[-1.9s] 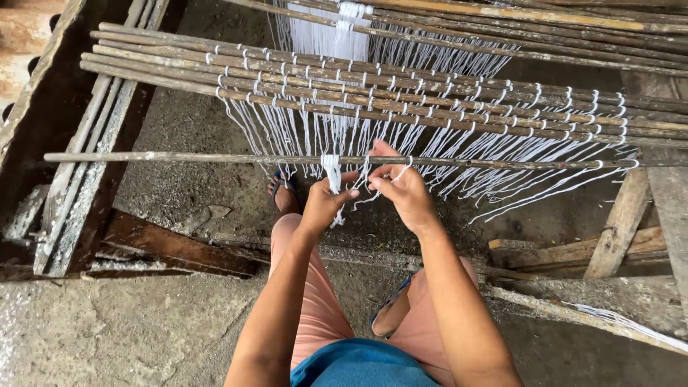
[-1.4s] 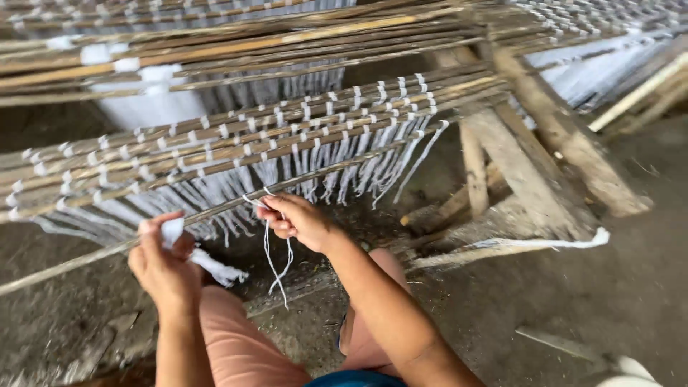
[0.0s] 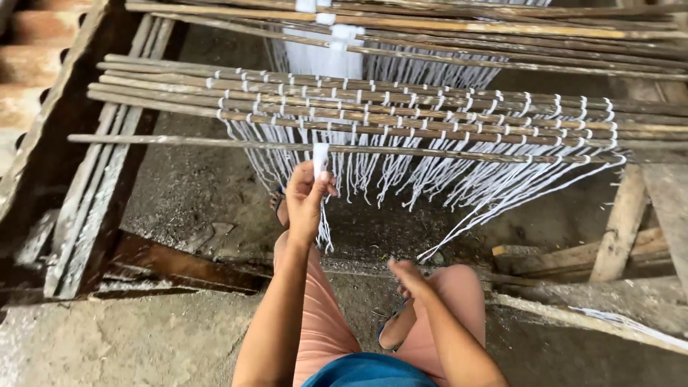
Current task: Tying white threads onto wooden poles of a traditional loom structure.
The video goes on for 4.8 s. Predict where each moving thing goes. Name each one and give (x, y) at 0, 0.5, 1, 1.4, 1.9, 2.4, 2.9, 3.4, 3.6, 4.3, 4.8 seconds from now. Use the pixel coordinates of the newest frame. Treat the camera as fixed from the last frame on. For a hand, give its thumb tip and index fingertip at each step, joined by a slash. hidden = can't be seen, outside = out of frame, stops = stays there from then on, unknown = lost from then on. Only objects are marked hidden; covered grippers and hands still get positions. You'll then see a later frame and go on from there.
long thin wooden pole: (376, 151) (374, 151) (374, 151) (374, 151) (348, 162) (387, 160) (388, 162) (377, 161) (376, 162) (369, 162) (378, 168)
white thread loop: hidden hidden (345, 165) (349, 165) (387, 187) (452, 210) (447, 211) (463, 196) (461, 199) (453, 207) (459, 207)
left hand: (326, 172)/(323, 163) (316, 167)/(325, 164) (318, 165)/(325, 167) (343, 171)/(343, 174) (305, 174)/(321, 174) (309, 162)/(325, 174) (314, 163)/(329, 177) (315, 170)/(316, 180) (317, 173)/(310, 186) (318, 177)/(309, 186) (321, 181)/(312, 184)
right hand: (390, 255)/(394, 263) (327, 162)/(330, 155) (347, 165)/(344, 155) (346, 159)/(341, 163) (375, 167)/(370, 174) (484, 168)/(462, 174) (459, 190)/(439, 201) (450, 197)/(447, 205) (447, 199)/(447, 208) (435, 203)/(430, 216) (448, 202)/(454, 212)

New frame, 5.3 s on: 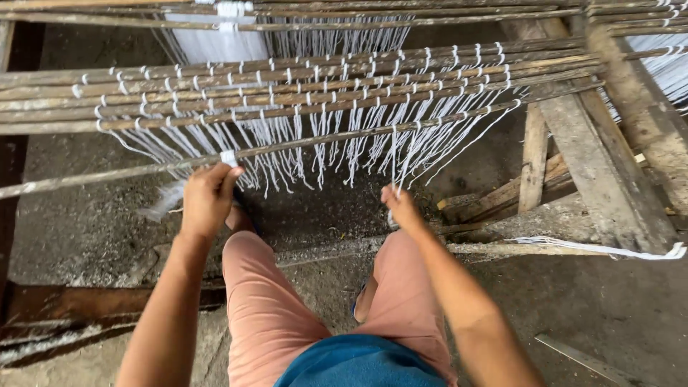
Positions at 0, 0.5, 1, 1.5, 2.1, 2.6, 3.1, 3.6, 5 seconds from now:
long thin wooden pole: (296, 144) (229, 159) (218, 155) (196, 158) stops
bundle of white threads: (229, 161) (235, 167) (236, 167) (234, 168) (232, 166) (222, 167) (227, 174) (220, 177) (201, 173)
white thread loop: (396, 183) (370, 183) (368, 161) stops
white thread loop: hidden hidden hidden hidden (242, 162) (282, 152) (276, 159) (275, 160) (286, 158)
white thread loop: hidden hidden hidden hidden hidden hidden (241, 168) (241, 172) (255, 165)
left hand: (240, 172)/(234, 183) (242, 168)/(255, 173) (232, 172)/(243, 169) (224, 171)/(229, 170) (234, 170)/(240, 174) (222, 171)/(228, 179) (244, 176)/(250, 179) (250, 176)/(243, 166) (194, 171)/(220, 179)
right hand: (384, 190)/(381, 203) (357, 197)/(347, 204) (300, 232)/(303, 241) (246, 155)/(242, 149) (260, 164)/(260, 166) (304, 153)/(300, 162) (243, 173)/(243, 165) (242, 175)/(242, 170) (283, 154)/(280, 156)

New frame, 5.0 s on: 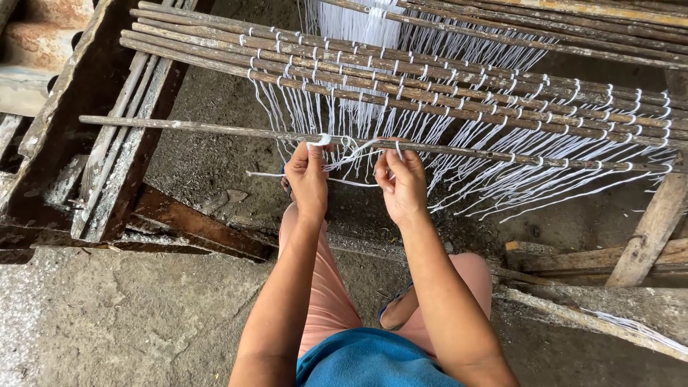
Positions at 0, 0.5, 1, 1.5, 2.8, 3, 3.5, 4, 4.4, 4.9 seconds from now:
bundle of white threads: (318, 143) (321, 148) (320, 148) (318, 142) (311, 145) (312, 145) (317, 145) (307, 138) stops
white thread loop: (399, 153) (391, 154) (384, 159) (398, 177) (451, 174) stops
white thread loop: (360, 149) (365, 155) (360, 160) (375, 179) (428, 187) (417, 180) (425, 170) stops
white thread loop: hidden hidden hidden hidden hidden hidden hidden (328, 151) (374, 161) (378, 161)
left hand: (314, 139)/(331, 154) (336, 152)/(342, 151) (338, 163)/(339, 149) (327, 152)/(334, 141) (327, 160)/(331, 143) (330, 161)/(330, 141) (331, 158)/(335, 166) (314, 143)/(329, 158) stops
right hand: (392, 148)/(388, 149) (381, 158)/(364, 147) (345, 173)/(348, 171) (365, 207)/(361, 203) (453, 150)/(422, 161) (403, 194)/(389, 200) (341, 196)/(353, 167) (342, 140)/(341, 136) (392, 147)/(368, 147) (395, 148)/(359, 162)

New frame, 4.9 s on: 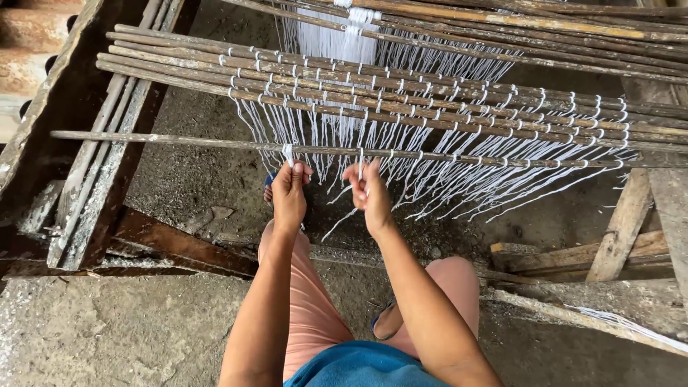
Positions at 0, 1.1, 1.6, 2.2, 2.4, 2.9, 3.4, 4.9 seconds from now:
bundle of white threads: (288, 156) (295, 157) (281, 159) (272, 155) (282, 158) (276, 160) (278, 156) (237, 156)
white thread loop: hidden hidden (311, 167) (323, 161) (320, 160) (319, 164) (325, 160) (299, 172)
left hand: (297, 163)/(311, 174) (288, 166)/(300, 164) (259, 155)/(267, 159) (265, 154)/(277, 158) (278, 161)/(290, 164) (275, 160)/(286, 162) (278, 156)/(286, 153) (214, 153)/(225, 156)
right hand: (377, 160)/(343, 175) (296, 151)/(297, 146) (315, 146)/(316, 150) (339, 144)/(333, 143) (317, 166)/(306, 156) (301, 156)/(300, 157) (316, 158)/(301, 167) (281, 211)/(275, 221)

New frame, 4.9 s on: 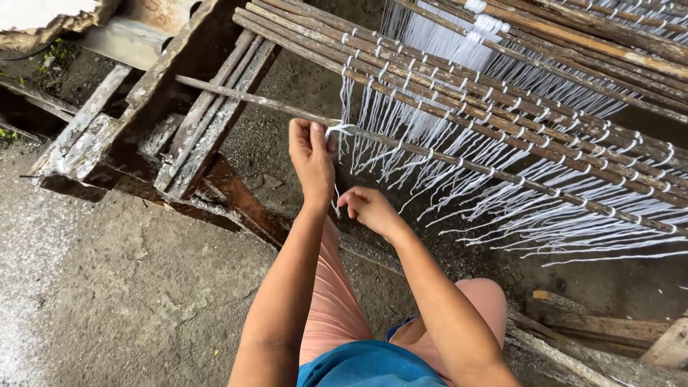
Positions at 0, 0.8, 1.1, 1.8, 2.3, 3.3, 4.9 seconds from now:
bundle of white threads: (333, 131) (324, 136) (324, 136) (324, 135) (320, 130) (307, 121) (304, 136)
white thread loop: hidden (337, 140) (338, 135) (338, 135) (338, 143) (339, 156) (322, 146)
left hand: (314, 123)/(322, 128) (327, 145)/(331, 149) (333, 151)/(331, 151) (338, 138)/(334, 132) (319, 130)/(319, 133) (302, 120)/(311, 119) unknown
right hand: (347, 194)/(338, 202) (342, 129)/(342, 137) (337, 143)/(341, 141) (336, 140)/(334, 141) (355, 135)/(356, 133) (350, 134)/(325, 139) (540, 302)/(536, 293)

